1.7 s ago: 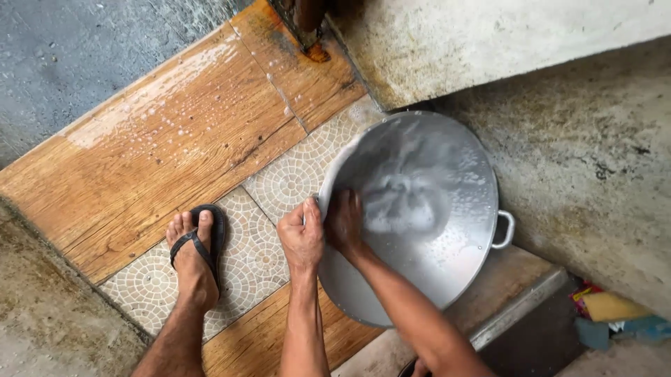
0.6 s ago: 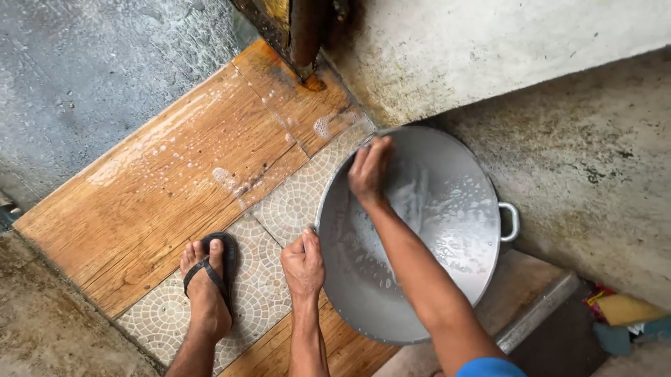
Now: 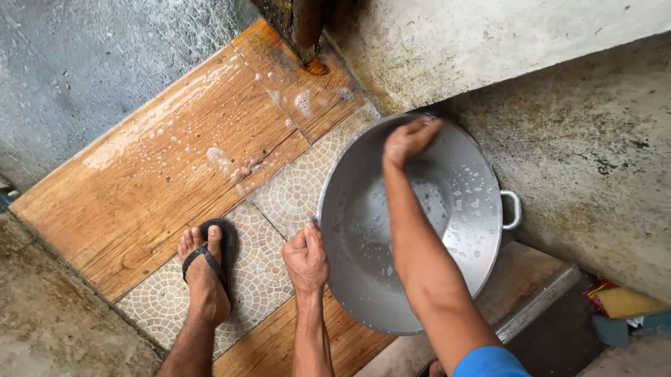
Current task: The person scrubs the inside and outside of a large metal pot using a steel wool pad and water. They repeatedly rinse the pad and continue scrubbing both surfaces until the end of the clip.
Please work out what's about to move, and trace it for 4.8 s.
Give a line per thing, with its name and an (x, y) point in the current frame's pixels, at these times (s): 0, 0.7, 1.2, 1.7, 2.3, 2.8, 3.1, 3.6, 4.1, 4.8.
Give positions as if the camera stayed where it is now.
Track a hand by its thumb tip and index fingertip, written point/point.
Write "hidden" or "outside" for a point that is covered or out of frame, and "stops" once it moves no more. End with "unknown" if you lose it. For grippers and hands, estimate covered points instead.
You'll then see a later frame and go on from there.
steel wool pad: (428, 121) (414, 130) (397, 139) (368, 145) (400, 134) (407, 129) (371, 122) (357, 155) (413, 123) (434, 118)
left hand: (310, 229)/(322, 252) (311, 229)/(322, 251) (309, 227)/(322, 248) (308, 229)/(321, 250) (310, 228)/(321, 249) (309, 228)/(320, 251) (308, 229)/(318, 253) (313, 233)/(323, 258) (313, 242)/(323, 268) (311, 245)/(310, 272)
right hand: (420, 126)/(432, 120) (407, 132)/(414, 127) (389, 146)/(392, 138) (368, 149)/(374, 139) (386, 133)/(398, 128) (400, 138)/(396, 133) (367, 137)/(378, 128) (360, 145)/(364, 147) (395, 119)/(398, 127) (424, 121)/(424, 122)

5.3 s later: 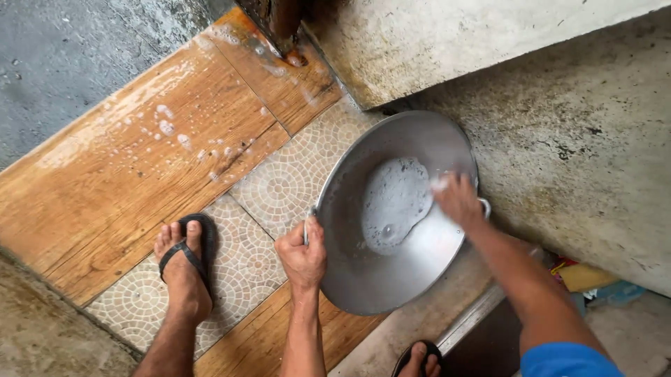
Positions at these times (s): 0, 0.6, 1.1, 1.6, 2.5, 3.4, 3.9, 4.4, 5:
steel wool pad: (438, 185) (382, 294) (376, 285) (371, 275) hidden hidden hidden hidden hidden
left hand: (310, 217)/(318, 241) (302, 212)/(311, 237) (308, 210)/(316, 233) (309, 211)/(317, 234) (304, 209)/(311, 233) (297, 206)/(304, 230) (297, 210)/(305, 235) stops
right hand: (429, 194)/(438, 191) (382, 297)/(389, 302) (464, 215)/(467, 218) (366, 262)/(364, 262) (380, 197)/(382, 191) (381, 210)/(381, 210) (363, 186)/(370, 179) (389, 185)/(390, 184) (397, 199)/(407, 195)

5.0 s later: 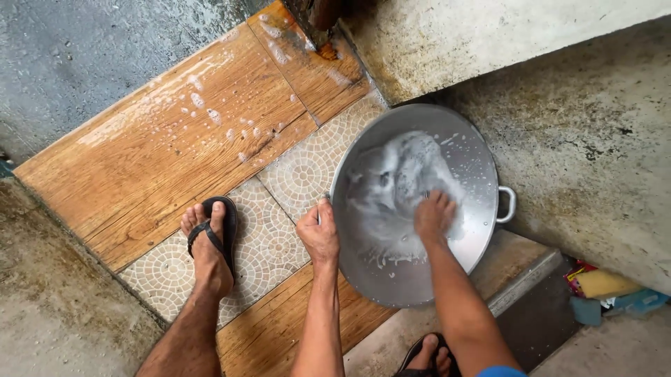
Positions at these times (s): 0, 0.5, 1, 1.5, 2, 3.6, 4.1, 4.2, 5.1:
large metal pot: (414, 205) (416, 211) (409, 210) (425, 226) (463, 299) (471, 243) (448, 255) (466, 250) (431, 309)
steel wool pad: hidden hidden hidden (422, 306) (531, 272) hidden hidden hidden (476, 189)
left hand: (325, 205)/(332, 229) (333, 208)/(340, 233) (321, 200)/(326, 227) (330, 186)/(326, 204) (379, 270)/(352, 243) (414, 228)/(380, 252) (384, 246)/(360, 272) (394, 251)/(369, 278) (435, 261)/(409, 262)
right hand: (417, 201)/(427, 199) (383, 202)/(393, 195) (336, 256)/(337, 254) (430, 321)/(421, 311) (525, 304)/(490, 270) (458, 212)/(466, 171) (506, 157)/(516, 123) (454, 208)/(474, 164) (473, 186)/(487, 174)

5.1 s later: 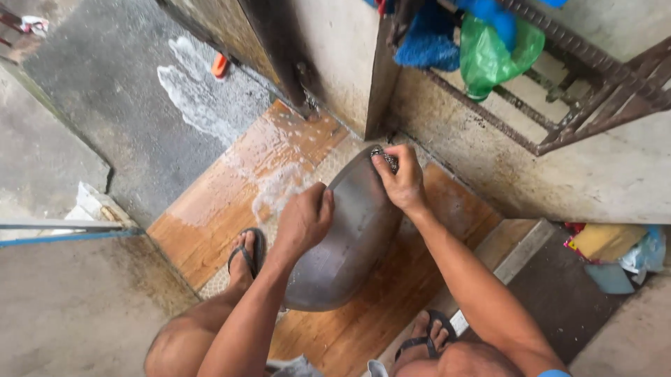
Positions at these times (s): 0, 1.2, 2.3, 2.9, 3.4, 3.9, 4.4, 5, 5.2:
large metal pot: (344, 230) (355, 167) (364, 159) (359, 163) (367, 158) (367, 166) (365, 162) (362, 163) (358, 157)
steel wool pad: (385, 159) (359, 176) (362, 157) (412, 117) (389, 167) (397, 178) (428, 134) (492, 229) outside
left hand: (329, 193)/(325, 203) (329, 119)/(331, 143) (350, 91)/(351, 112) (353, 93)/(351, 115) (351, 86)/(350, 110) (352, 87)/(350, 113) (351, 88)/(351, 111) (346, 92)/(332, 111) (339, 90)/(327, 111)
right hand: (378, 157)/(391, 148) (360, 173)/(366, 187) (366, 161)/(369, 164) (411, 124)/(411, 130) (392, 166)/(387, 176) (397, 174)/(393, 182) (426, 144)/(424, 149) (500, 228)/(503, 232) outside

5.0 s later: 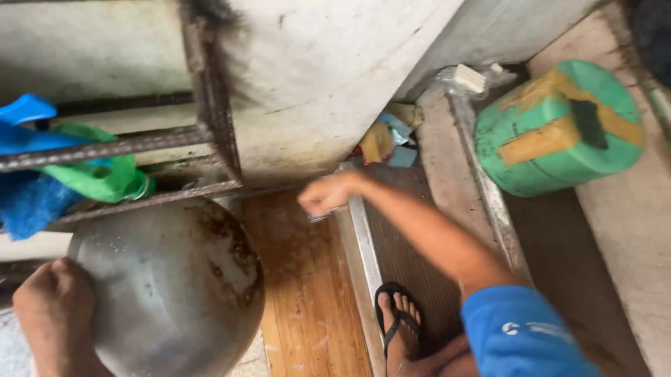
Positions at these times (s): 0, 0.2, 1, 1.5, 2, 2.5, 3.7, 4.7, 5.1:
large metal pot: (168, 290) (164, 283) (168, 284) (172, 301) (172, 299) (173, 294) (184, 296) (178, 289) (184, 292)
steel wool pad: (316, 214) (424, 114) (447, 74) (487, 52) (157, 255) (192, 285) (224, 279) (229, 269) (246, 295)
left hand: (61, 268)/(73, 294) (61, 266)/(76, 291) (62, 275)/(80, 294) (67, 274)/(79, 299) (77, 271)/(93, 274) (77, 273)/(94, 277) (79, 262)/(94, 265) stops
right hand: (318, 207)/(323, 208) (422, 131)/(426, 132) (451, 78)/(456, 72) (493, 37)/(490, 43) (161, 262)/(160, 256) (185, 281)/(193, 287) (220, 272)/(216, 267) (229, 265)/(228, 258) (240, 289)/(237, 279)

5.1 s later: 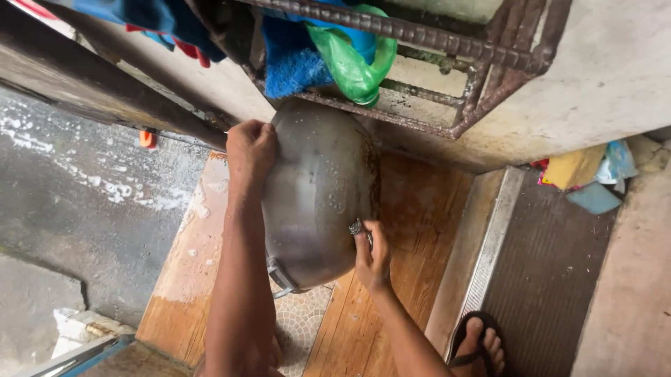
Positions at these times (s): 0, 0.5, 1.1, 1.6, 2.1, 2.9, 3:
steel wool pad: (360, 228) (360, 172) (362, 200) (363, 173) (343, 197) (309, 224) (328, 181)
right hand: (358, 221)/(359, 211) (362, 183)/(360, 179) (363, 205)/(361, 201) (364, 180)/(363, 178) (344, 192)/(343, 196) (316, 219)/(320, 232) (325, 184)/(329, 196)

